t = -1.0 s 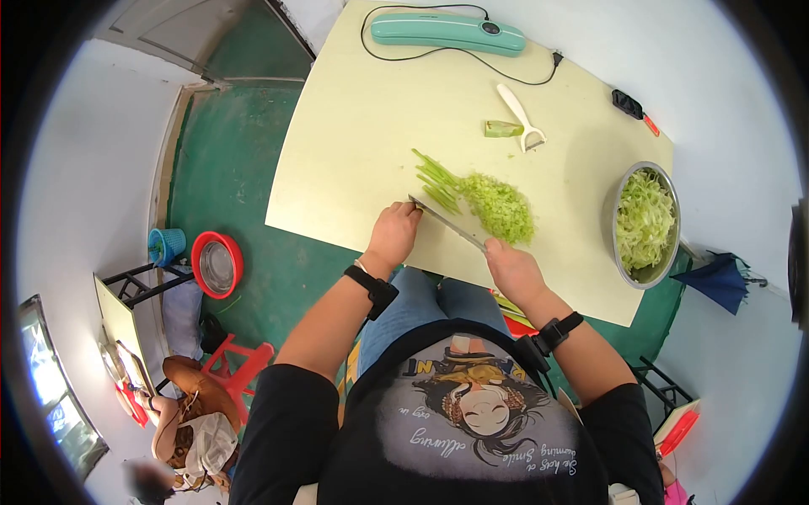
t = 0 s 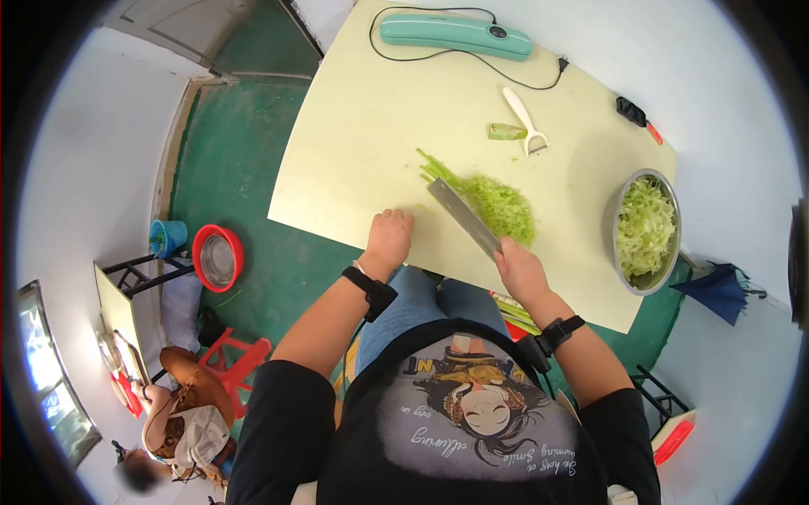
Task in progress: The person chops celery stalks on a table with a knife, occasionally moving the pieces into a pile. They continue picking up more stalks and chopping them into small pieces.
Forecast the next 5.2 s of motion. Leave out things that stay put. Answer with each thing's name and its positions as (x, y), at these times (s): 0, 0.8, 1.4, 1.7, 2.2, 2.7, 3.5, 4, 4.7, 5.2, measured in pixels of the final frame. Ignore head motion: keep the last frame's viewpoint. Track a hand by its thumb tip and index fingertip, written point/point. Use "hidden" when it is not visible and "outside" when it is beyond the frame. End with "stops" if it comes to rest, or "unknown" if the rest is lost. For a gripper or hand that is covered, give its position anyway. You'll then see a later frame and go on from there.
steel cleaver knife: (470, 222) (452, 239) (451, 236) (446, 239) (469, 223) (501, 248) (493, 234) (504, 233) (493, 235) (489, 210)
bunch of green celery strips: (440, 175) (440, 175) (440, 175) (440, 175) (440, 175) (440, 175) (440, 175) (446, 188) (438, 216) (445, 200)
left hand: (402, 230)/(405, 226) (406, 229)/(403, 228) (410, 225)/(409, 222) (408, 228)/(407, 225) (404, 222)/(402, 217) (480, 252)/(524, 233) outside/(612, 455) (440, 194)/(454, 167) (432, 232)/(441, 207) (444, 207)/(443, 190)
right hand: (498, 255)/(504, 250) (485, 268)/(489, 262) (480, 265)/(484, 259) (477, 268)/(481, 263) (496, 260)/(501, 255) (513, 274)/(520, 272) (506, 271)/(513, 268) (519, 274)/(526, 269) (509, 274)/(517, 270) (506, 250)/(513, 245)

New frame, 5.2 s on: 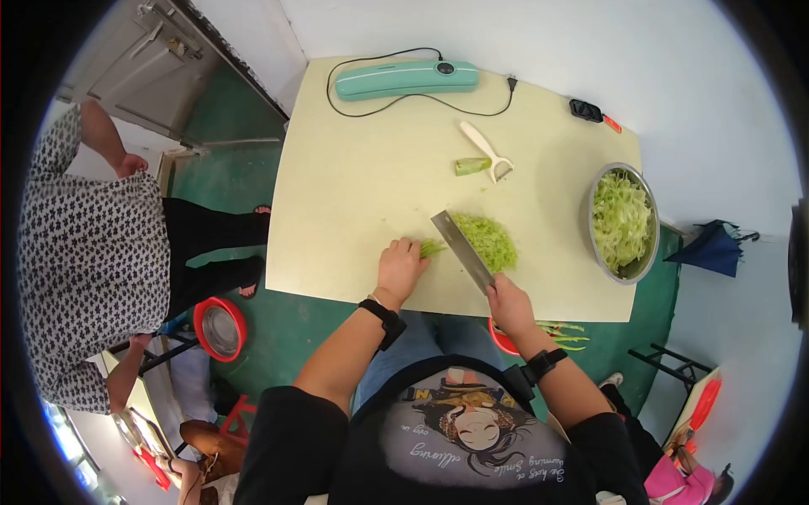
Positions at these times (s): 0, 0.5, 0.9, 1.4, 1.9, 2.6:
steel cleaver knife: (466, 255) (446, 253) (444, 261) (427, 251) (447, 268) (452, 267)
left hand: (423, 261)/(419, 245) (426, 262)/(420, 255) (425, 267)/(421, 259) stops
right hand: (489, 289)/(495, 283) (476, 284)/(477, 277) (481, 294)/(479, 284) (467, 284)/(463, 273) (484, 299)/(485, 292) (483, 297)/(485, 289)

